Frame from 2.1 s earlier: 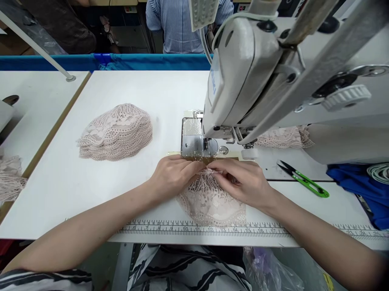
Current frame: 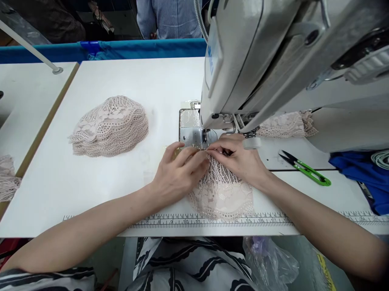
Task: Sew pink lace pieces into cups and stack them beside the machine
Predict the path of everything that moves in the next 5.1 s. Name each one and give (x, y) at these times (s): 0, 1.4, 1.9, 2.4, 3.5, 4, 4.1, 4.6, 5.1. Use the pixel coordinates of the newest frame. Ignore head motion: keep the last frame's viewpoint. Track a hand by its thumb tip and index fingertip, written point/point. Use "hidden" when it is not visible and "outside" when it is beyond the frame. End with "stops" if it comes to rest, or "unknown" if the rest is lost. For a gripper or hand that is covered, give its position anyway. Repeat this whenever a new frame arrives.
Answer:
pink lace cup piece: (220, 188) (216, 180) (217, 177) (217, 176) (214, 176) (214, 175) (214, 176) (207, 172) (207, 171)
left hand: (205, 163)/(210, 162) (205, 165)/(208, 153) (205, 162)/(209, 150) (205, 162)/(210, 148) (204, 162)/(209, 149) (205, 162)/(210, 149) (205, 162)/(210, 150) (198, 134)/(199, 136) (190, 138)/(191, 139)
right hand: (209, 148)/(206, 150) (214, 153)/(213, 145) (216, 151)/(215, 144) (217, 150)/(216, 143) (213, 153)/(209, 145) stops

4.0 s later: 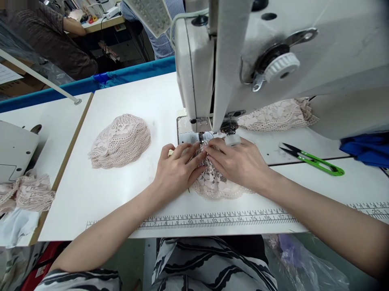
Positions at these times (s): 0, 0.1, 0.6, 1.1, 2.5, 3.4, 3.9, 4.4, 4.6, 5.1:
pink lace cup piece: (214, 175) (214, 176) (207, 173) (207, 172) (212, 175) (205, 160) (213, 154) (208, 162) (206, 160) (205, 158)
left hand: (203, 163)/(207, 151) (204, 164)/(207, 151) (194, 139)/(196, 140) (188, 143)/(188, 144) (204, 167)/(204, 153) (198, 175)/(196, 178) (198, 156)/(189, 166) (201, 168)/(199, 172) (200, 171)/(208, 164) (200, 170)/(207, 161)
right hand: (212, 153)/(208, 148) (212, 152)/(208, 148) (211, 153)/(210, 150) (211, 153)/(208, 148) (212, 152)/(207, 146) (221, 165)/(225, 169) (226, 148)/(209, 145) (224, 165)/(213, 168) (223, 166)/(213, 169) (221, 165)/(211, 166)

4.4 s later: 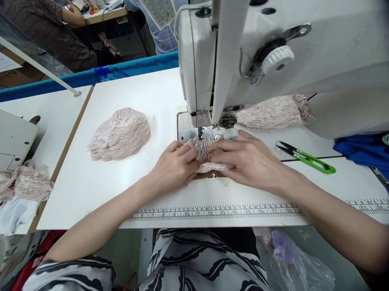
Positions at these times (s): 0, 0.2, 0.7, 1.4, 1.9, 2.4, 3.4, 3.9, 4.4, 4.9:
pink lace cup piece: (207, 157) (205, 155) (204, 153) (204, 147) (203, 147) (203, 142) (204, 142) (203, 142) (203, 143) (203, 146)
left hand: (199, 162)/(197, 167) (199, 166)/(206, 159) (198, 164)/(206, 156) (195, 155)/(205, 145) (193, 152)/(201, 145) (194, 143)/(199, 147) (200, 148)/(197, 143) (199, 148)/(195, 148) (197, 149)/(197, 152) (199, 159)/(204, 154)
right hand: (222, 160)/(211, 162) (221, 161)/(211, 164) (219, 159)/(209, 161) (218, 148)/(207, 149) (214, 146)/(206, 144) (212, 141)/(206, 141) (208, 139)/(200, 138) (208, 139)/(200, 137) (209, 140)/(202, 138) (212, 155)/(208, 156)

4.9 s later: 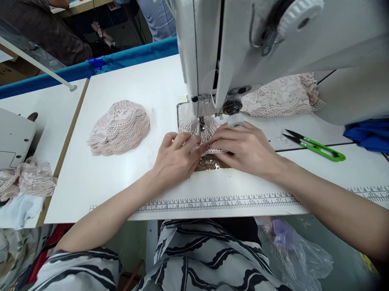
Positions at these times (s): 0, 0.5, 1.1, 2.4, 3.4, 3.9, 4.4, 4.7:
pink lace cup piece: (205, 137) (205, 136) (204, 131) (203, 126) (202, 125) (202, 124) (200, 121) (198, 120)
left hand: (202, 151)/(206, 145) (199, 153)/(208, 144) (197, 144)/(209, 136) (199, 147)/(209, 137) (197, 147)/(204, 139) (197, 146)/(204, 137) (198, 143)/(205, 134) (198, 141)/(205, 132)
right hand: (215, 146)/(210, 148) (215, 147)/(210, 149) (216, 138)/(208, 139) (212, 141)/(208, 138) (213, 141)/(206, 139) (214, 141)/(207, 139) (213, 138)/(208, 133) (213, 136)/(208, 131)

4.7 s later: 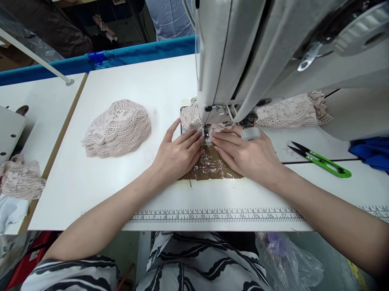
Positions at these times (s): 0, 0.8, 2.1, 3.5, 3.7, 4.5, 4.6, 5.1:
pink lace cup piece: (204, 126) (202, 120) (209, 161) (211, 157) (210, 157) (209, 151) (208, 150) (207, 148)
left hand: (203, 148)/(209, 139) (200, 145)/(200, 130) (208, 159)/(210, 143) (209, 173)/(211, 151) (203, 166)/(209, 151) (198, 159)/(209, 145) stops
right hand: (218, 144)/(212, 138) (219, 143)/(214, 140) (219, 148)/(214, 140) (228, 153)/(213, 157) (228, 153)/(213, 157) (228, 150)/(211, 152) (226, 150)/(211, 152) (223, 151)/(210, 150)

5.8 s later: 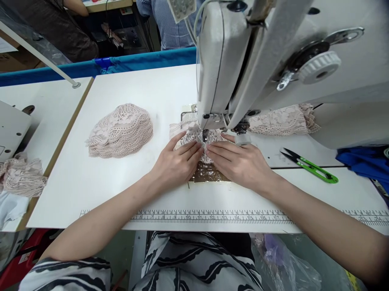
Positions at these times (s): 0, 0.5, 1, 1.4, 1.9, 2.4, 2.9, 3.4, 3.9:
pink lace cup piece: (203, 141) (202, 138) (200, 132) (199, 130) (197, 122) (190, 120) (181, 151) (214, 185) (217, 188)
left hand: (197, 158)/(207, 151) (205, 166)/(206, 154) (204, 160)/(205, 145) (204, 160)/(204, 147) (204, 155)/(204, 140) (200, 147)/(197, 131) (216, 194)/(206, 185) (200, 157)/(199, 154) (207, 162)/(212, 155)
right hand: (216, 154)/(208, 152) (211, 160)/(207, 154) (212, 154)/(207, 145) (211, 154)/(208, 146) (212, 150)/(209, 140) (214, 150)/(211, 141) (210, 168)/(192, 163) (210, 166)/(211, 166) (208, 160)/(204, 152)

